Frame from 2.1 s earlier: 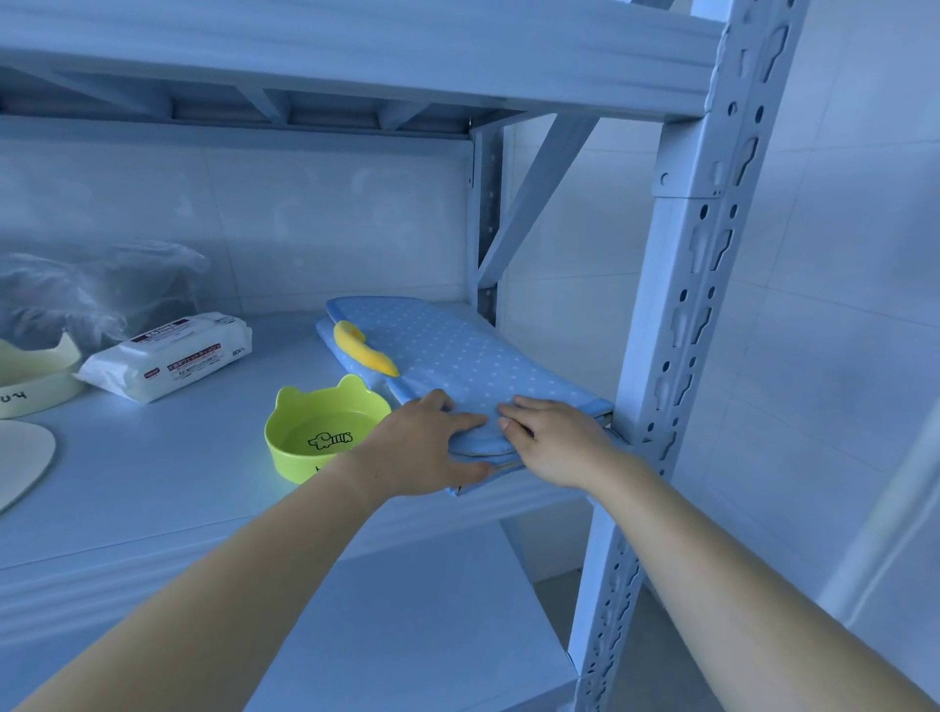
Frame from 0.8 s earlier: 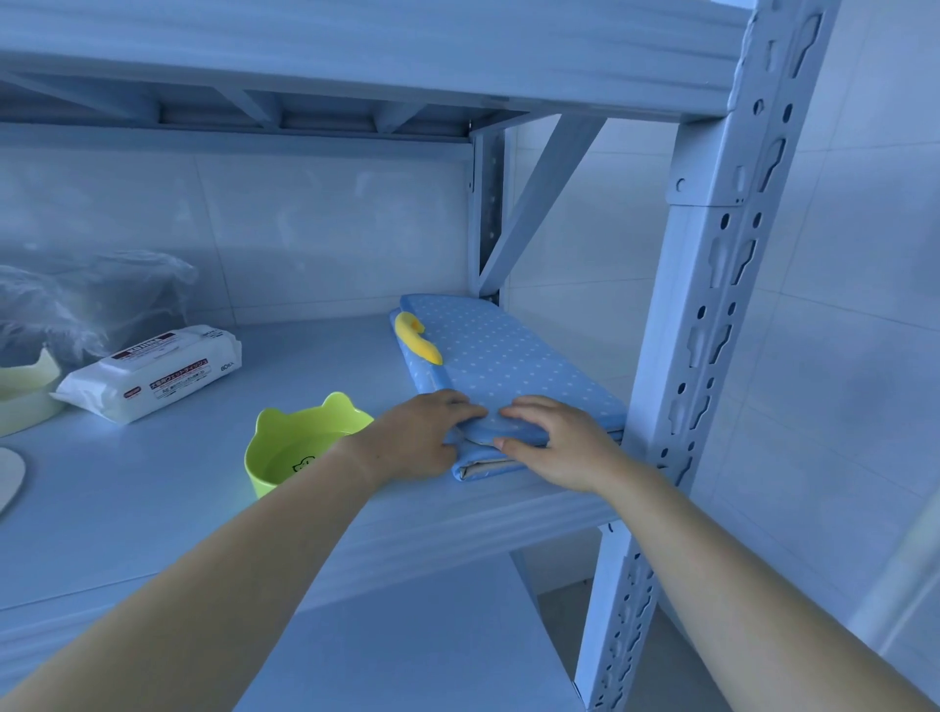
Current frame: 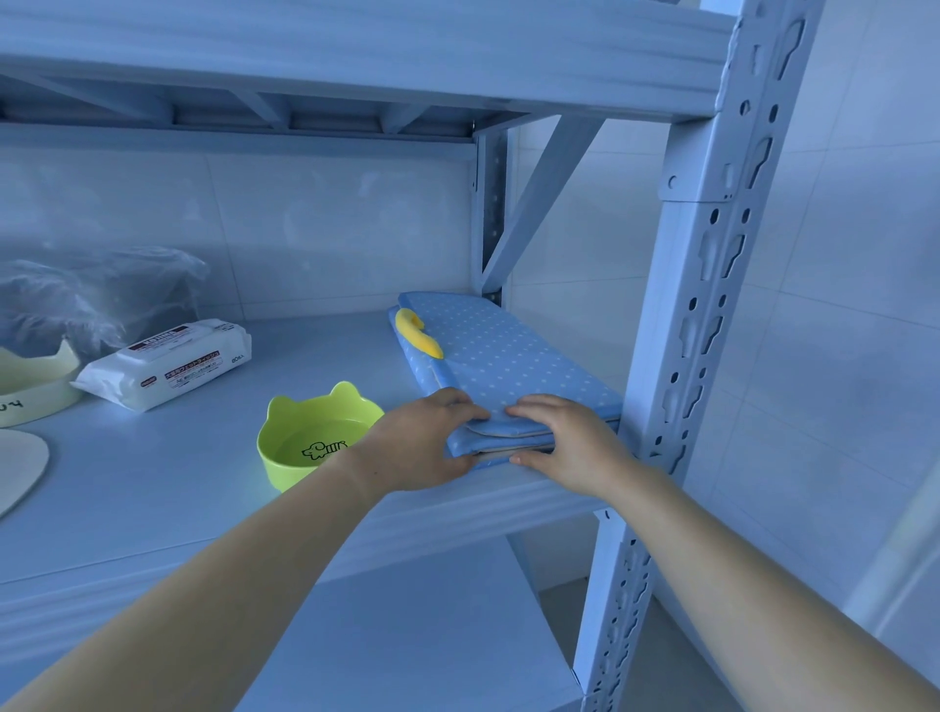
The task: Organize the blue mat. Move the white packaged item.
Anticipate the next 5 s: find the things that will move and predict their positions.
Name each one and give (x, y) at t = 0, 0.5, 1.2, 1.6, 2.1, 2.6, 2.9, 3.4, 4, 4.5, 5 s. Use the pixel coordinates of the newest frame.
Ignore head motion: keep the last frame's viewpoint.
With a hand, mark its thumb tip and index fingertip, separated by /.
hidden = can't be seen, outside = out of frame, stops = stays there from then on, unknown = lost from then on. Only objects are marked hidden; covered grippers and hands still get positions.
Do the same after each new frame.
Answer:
white wipes pack: (167, 363) (167, 363) (167, 363) (167, 363) (167, 363) (167, 363) (167, 363) (163, 354) (166, 359) (143, 366) (138, 371)
left hand: (480, 455)/(488, 412) (469, 453)/(478, 410) (369, 435)/(382, 399) (255, 427)/(269, 395) (118, 434)/(139, 402) outside outside outside/(4, 374) (128, 390)/(145, 348) (112, 371)/(128, 345) (85, 315)/(87, 267)
right hand: (507, 456)/(506, 404) (488, 454)/(493, 406) (401, 438)/(409, 404) (290, 432)/(298, 403) (160, 431)/(173, 407) outside outside (107, 396)/(76, 371) (146, 390)/(143, 341) (105, 364)/(131, 333) (121, 318)/(120, 276)

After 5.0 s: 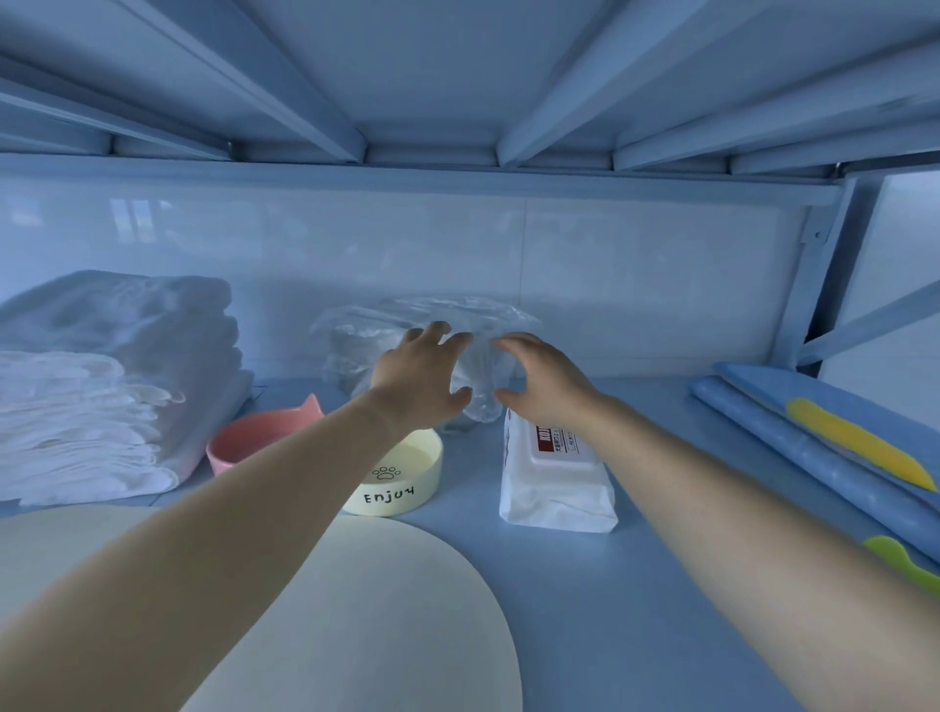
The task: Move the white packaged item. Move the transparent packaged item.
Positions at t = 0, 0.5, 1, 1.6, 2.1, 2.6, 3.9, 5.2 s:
white wipes pack: (555, 467) (555, 467) (555, 467) (555, 467) (555, 467) (555, 467) (555, 467) (578, 462)
transparent plastic package: (433, 360) (432, 359) (432, 371) (439, 375) (453, 373) stops
left hand: (467, 384)/(466, 327) (449, 397)/(450, 346) (415, 399)/(402, 359) (420, 406)/(422, 354) (432, 398)/(409, 351) (440, 412)/(443, 348) (738, 627)/(739, 569) (571, 526)/(544, 425)
right hand: (498, 389)/(492, 338) (478, 371)/(467, 341) (468, 388)/(458, 346) (457, 381)/(468, 347) (460, 384)/(462, 350) (482, 385)/(490, 323) (776, 581)/(753, 518) (609, 508)/(576, 424)

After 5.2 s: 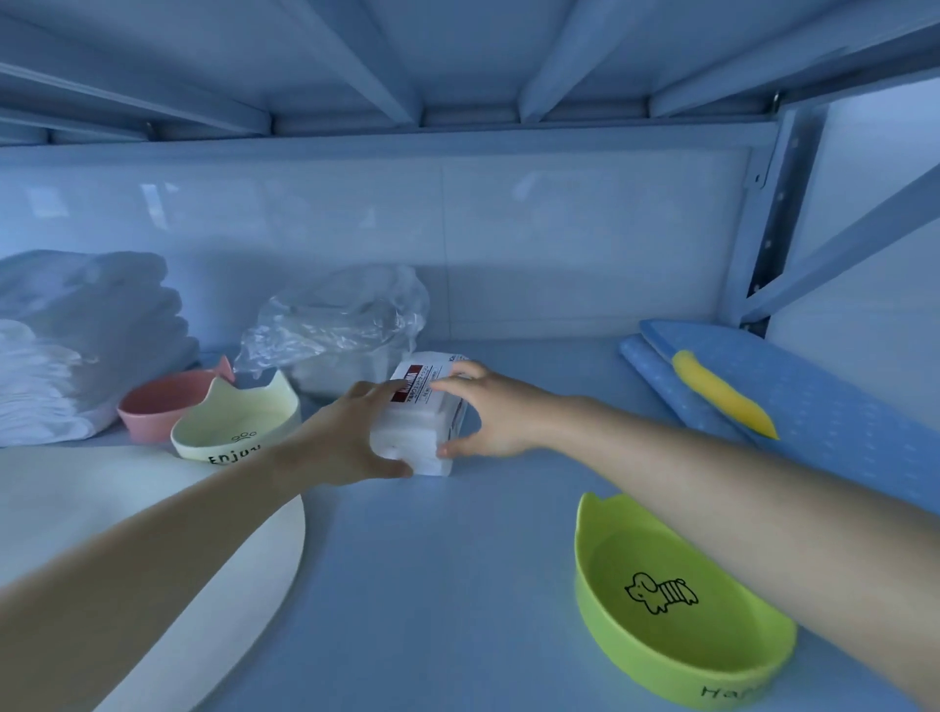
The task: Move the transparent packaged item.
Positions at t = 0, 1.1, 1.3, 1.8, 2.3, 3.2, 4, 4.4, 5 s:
white wipes pack: (423, 411) (597, 385) (594, 384) (600, 378) (608, 368) (601, 338) stops
left hand: (411, 469)/(407, 379) (579, 427)/(590, 368) (571, 432)/(586, 377) (574, 414)/(589, 373) (581, 415)/(600, 381) (594, 395)/(590, 355) (580, 409)/(568, 379) (570, 412)/(559, 379) (570, 414)/(563, 402)
right hand: (433, 451)/(428, 376) (605, 411)/(601, 375) (602, 406)/(609, 383) (633, 399)/(625, 391) (656, 397)/(640, 394) (642, 386)/(612, 341) (638, 389)/(620, 372) (643, 401)/(618, 380) (633, 408)/(619, 407)

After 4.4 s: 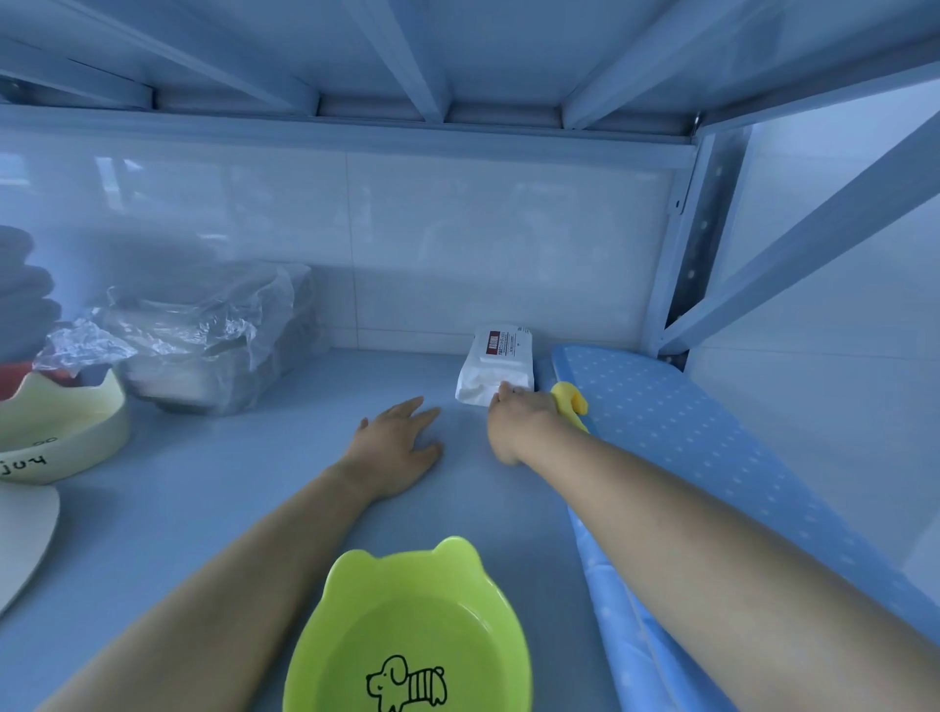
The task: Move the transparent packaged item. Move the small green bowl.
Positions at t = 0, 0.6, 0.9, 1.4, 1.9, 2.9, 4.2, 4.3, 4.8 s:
white wipes pack: (496, 364) (496, 361) (496, 361) (496, 361) (496, 361) (487, 359) (479, 356) stops
left hand: (438, 440)/(438, 402) (434, 444)/(437, 428) (375, 447)/(393, 433) (308, 425)/(333, 407) (373, 422)/(390, 406) (394, 418)/(406, 403) (350, 397)/(374, 386) (314, 381)/(341, 372) (159, 360)/(164, 302)
right hand: (518, 435)/(503, 408) (498, 443)/(490, 439) (446, 443)/(435, 418) (370, 420)/(366, 387) (440, 425)/(449, 388) (444, 400)/(451, 375) (385, 400)/(384, 356) (362, 388)/(362, 342) (192, 351)/(195, 281)

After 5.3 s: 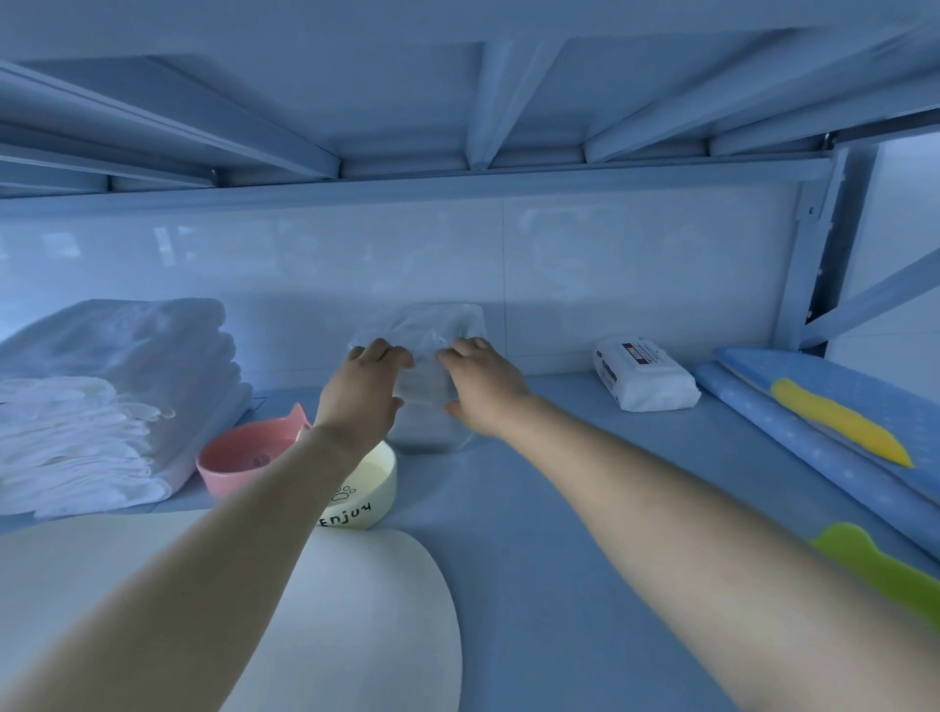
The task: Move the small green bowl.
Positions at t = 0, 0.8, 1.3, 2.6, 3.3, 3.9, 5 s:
transparent plastic package: (423, 377) (554, 378) (584, 364) stops
green cat-ear bowl: (884, 570) (884, 570) (884, 570) (884, 570) (884, 645) (719, 474) (717, 448)
left hand: (395, 399)/(406, 362) (547, 397)/(546, 359) (577, 385)/(578, 344) (719, 496)/(730, 479) outside/(924, 696) (712, 523)/(697, 486) (690, 514)/(684, 448)
right hand: (446, 402)/(443, 357) (577, 395)/(582, 361) (607, 379)/(606, 342) (715, 463)/(683, 412) outside (762, 515)/(764, 522) (728, 481)/(720, 464)

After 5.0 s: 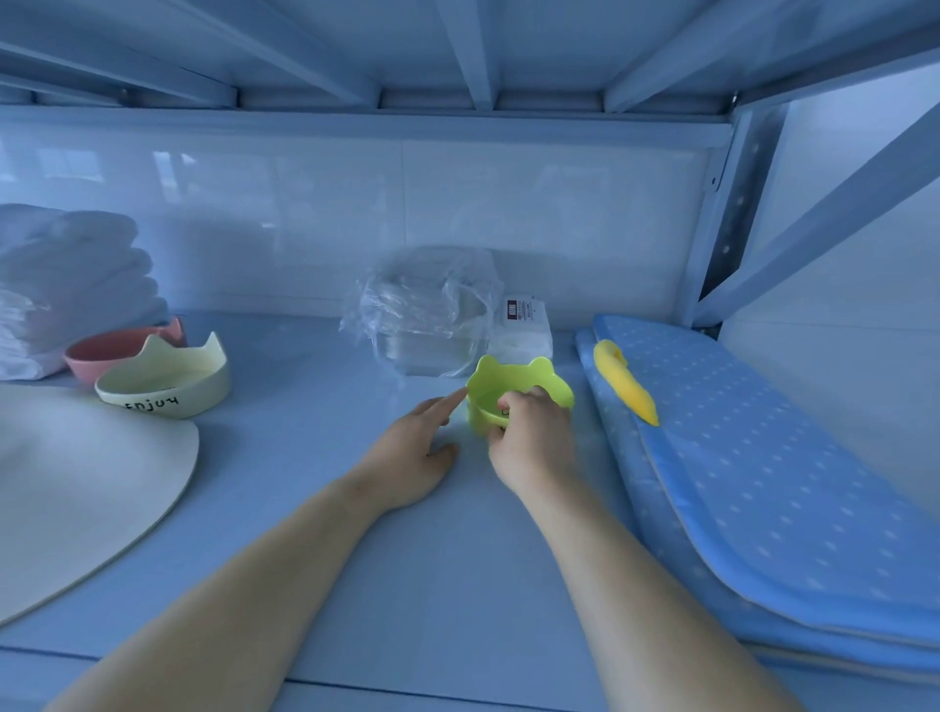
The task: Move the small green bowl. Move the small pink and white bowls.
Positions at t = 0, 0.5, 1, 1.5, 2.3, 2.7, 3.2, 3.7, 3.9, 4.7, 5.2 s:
pink cat-ear bowl: (115, 352) (115, 352) (115, 352) (107, 350) (91, 356) (99, 357) (99, 341) (183, 353) (264, 369) (399, 389) (404, 387)
white cat-ear "Enjoy" bowl: (163, 379) (163, 379) (157, 374) (208, 365) (226, 366) (230, 368) (260, 371) (329, 385) (408, 375) (522, 371) (523, 374)
left hand: (450, 445)/(465, 388) (294, 390)/(315, 364) (79, 370)/(106, 353) (101, 379)/(125, 350) (86, 375)/(116, 361) (87, 373)/(116, 358) (97, 356)/(123, 335) (172, 385)/(201, 368) (260, 390)/(295, 370) (408, 416)/(431, 403) (419, 419)/(441, 388)
right hand: (493, 421)/(499, 407) (329, 414)/(328, 392) (114, 390)/(140, 377) (140, 378)/(160, 391) (167, 388)/(183, 381) (177, 390)/(190, 381) (211, 393)/(222, 384) (272, 423)/(287, 403) (361, 415)/(374, 393) (496, 400)/(503, 378) (490, 412)/(504, 392)

